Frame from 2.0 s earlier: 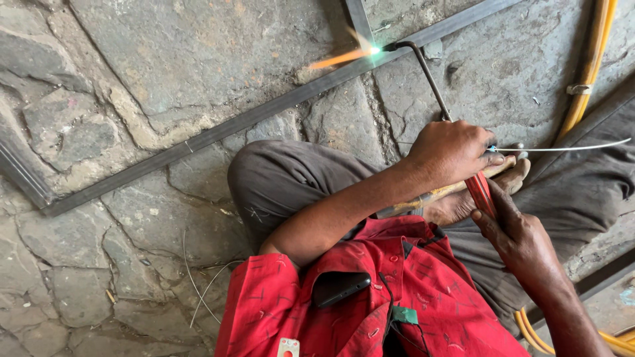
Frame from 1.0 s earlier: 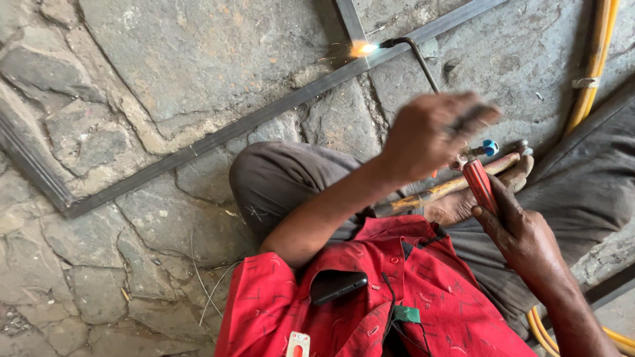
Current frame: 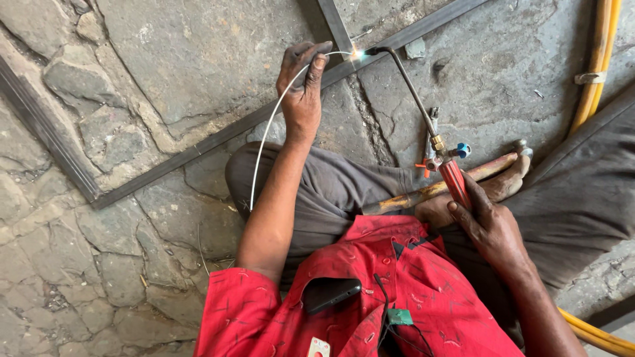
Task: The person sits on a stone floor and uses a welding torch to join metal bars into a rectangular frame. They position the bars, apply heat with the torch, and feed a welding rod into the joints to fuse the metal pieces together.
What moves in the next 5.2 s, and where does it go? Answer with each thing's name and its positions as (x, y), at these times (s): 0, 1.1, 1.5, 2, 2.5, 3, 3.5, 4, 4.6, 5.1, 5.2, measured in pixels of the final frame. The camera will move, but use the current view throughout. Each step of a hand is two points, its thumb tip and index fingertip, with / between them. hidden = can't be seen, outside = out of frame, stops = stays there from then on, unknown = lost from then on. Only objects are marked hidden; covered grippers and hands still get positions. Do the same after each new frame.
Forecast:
thin welding filler rod: (275, 111) (279, 119) (281, 118) (280, 117) (280, 119) (280, 118) (278, 118) (279, 117) (281, 117) (254, 91) (256, 86)

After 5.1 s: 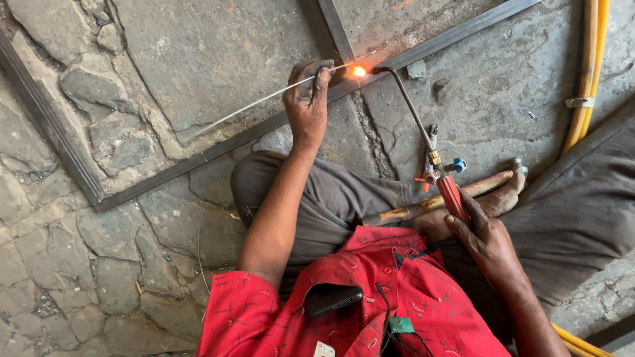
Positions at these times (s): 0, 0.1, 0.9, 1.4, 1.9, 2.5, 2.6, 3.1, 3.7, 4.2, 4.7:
gas welding torch with red handle: (437, 167) (436, 166) (437, 165) (437, 166) (439, 165) (438, 166) (438, 166) (438, 166) (438, 167) (440, 165) (458, 179)
thin welding filler rod: (264, 99) (266, 94) (260, 87) (260, 87) (260, 87) (260, 87) (260, 87) (260, 86) (261, 87) (260, 88) (291, 152)
left hand: (325, 70)/(328, 63) (324, 70)/(328, 63) (329, 70)/(336, 70) (329, 71)/(335, 71) (328, 71)/(334, 68) (329, 69)/(336, 69) (329, 69)/(337, 68) (331, 70)/(337, 69) (331, 71)/(336, 70) (332, 71)/(338, 68) (339, 87)/(335, 75)
right hand: (449, 218)/(458, 189) (449, 218)/(457, 189) (449, 218)/(457, 190) (449, 218)/(457, 190) (451, 218)/(458, 190) (454, 219)/(458, 191) (453, 218)/(458, 191) (454, 219)/(458, 192) (454, 220)/(456, 192) (457, 219)/(460, 189) (473, 237)/(467, 225)

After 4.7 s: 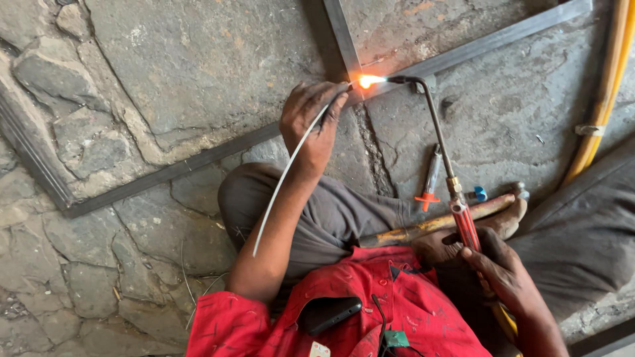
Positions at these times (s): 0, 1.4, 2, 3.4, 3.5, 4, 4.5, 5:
gas welding torch with red handle: (454, 190) (446, 204) (446, 204) (451, 205) (451, 205) (450, 204) (446, 203) (444, 204)
thin welding filler rod: (290, 164) (293, 187) (293, 187) (301, 166) (300, 168) (288, 173) stops
left hand: (344, 96)/(340, 84) (345, 113)/(341, 103) (347, 113)/(344, 102) (344, 112)/(339, 98) (344, 111)/(339, 97) (345, 109)/(337, 100) (346, 112)/(339, 106) (345, 113)/(339, 106)
right hand: (468, 251)/(462, 237) (455, 254)/(458, 225) (455, 254)/(457, 224) (461, 255)/(466, 225) (461, 255)/(466, 226) (457, 253)/(461, 223) stops

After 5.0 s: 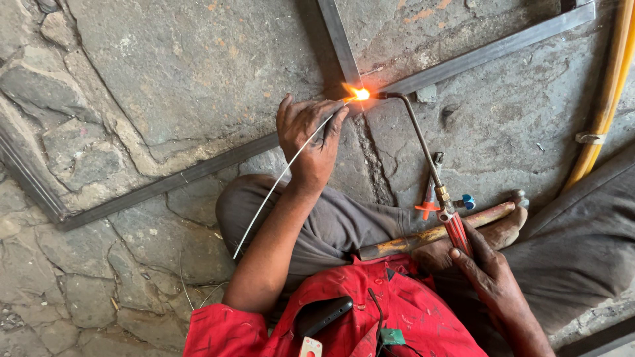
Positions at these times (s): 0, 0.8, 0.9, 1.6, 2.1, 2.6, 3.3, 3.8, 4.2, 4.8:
gas welding torch with red handle: (443, 202) (442, 202) (443, 202) (441, 203) (442, 204) (451, 189) (455, 208) (459, 208) (460, 197) (460, 197)
thin welding filler rod: (284, 174) (281, 171) (282, 172) (284, 173) (283, 173) (469, 221) (484, 250) (500, 212) (500, 208) (500, 206)
left hand: (345, 111)/(339, 104) (344, 111)/(339, 104) (344, 111)/(339, 104) (344, 109)/(339, 103) (347, 110)/(343, 102) (424, 185)/(437, 166) (472, 237)/(477, 198) (484, 207)/(476, 197) (510, 216)/(481, 197) (511, 216)/(476, 198)
right hand: (453, 252)/(456, 221) (452, 251)/(456, 220) (452, 251)/(455, 221) (451, 252)/(454, 222) (452, 253)/(455, 222) (457, 249)/(453, 223) (455, 260)/(454, 229) (458, 261)/(461, 230) (462, 257)/(468, 226) (462, 258)/(467, 227)

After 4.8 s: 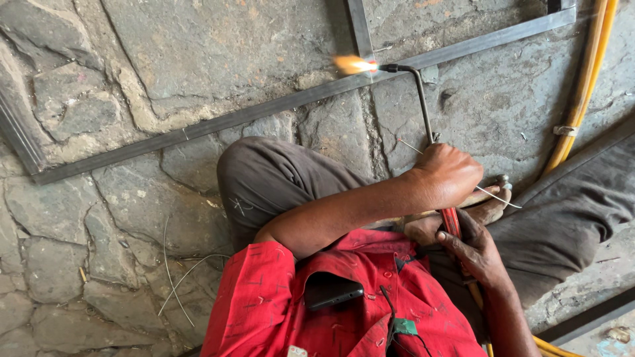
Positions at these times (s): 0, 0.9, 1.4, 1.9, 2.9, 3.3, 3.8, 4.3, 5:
gas welding torch with red handle: (440, 180) (426, 179) stops
thin welding filler rod: (476, 186) (260, 49) (283, 44) (283, 35) (286, 32) (288, 32) stops
left hand: (485, 195)/(456, 181) (318, 79)/(325, 75) (337, 75)/(337, 70) stops
right hand: (441, 236)/(442, 211) (430, 223)/(435, 201) (429, 223)/(433, 199) (427, 224)/(433, 200) (429, 225)/(434, 200) stops

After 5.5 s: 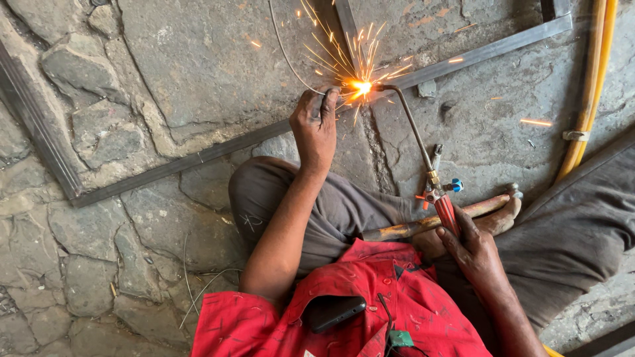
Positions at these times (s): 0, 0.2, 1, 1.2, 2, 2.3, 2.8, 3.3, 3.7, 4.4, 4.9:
thin welding filler rod: (286, 57) (286, 57) (296, 59) (294, 60) stops

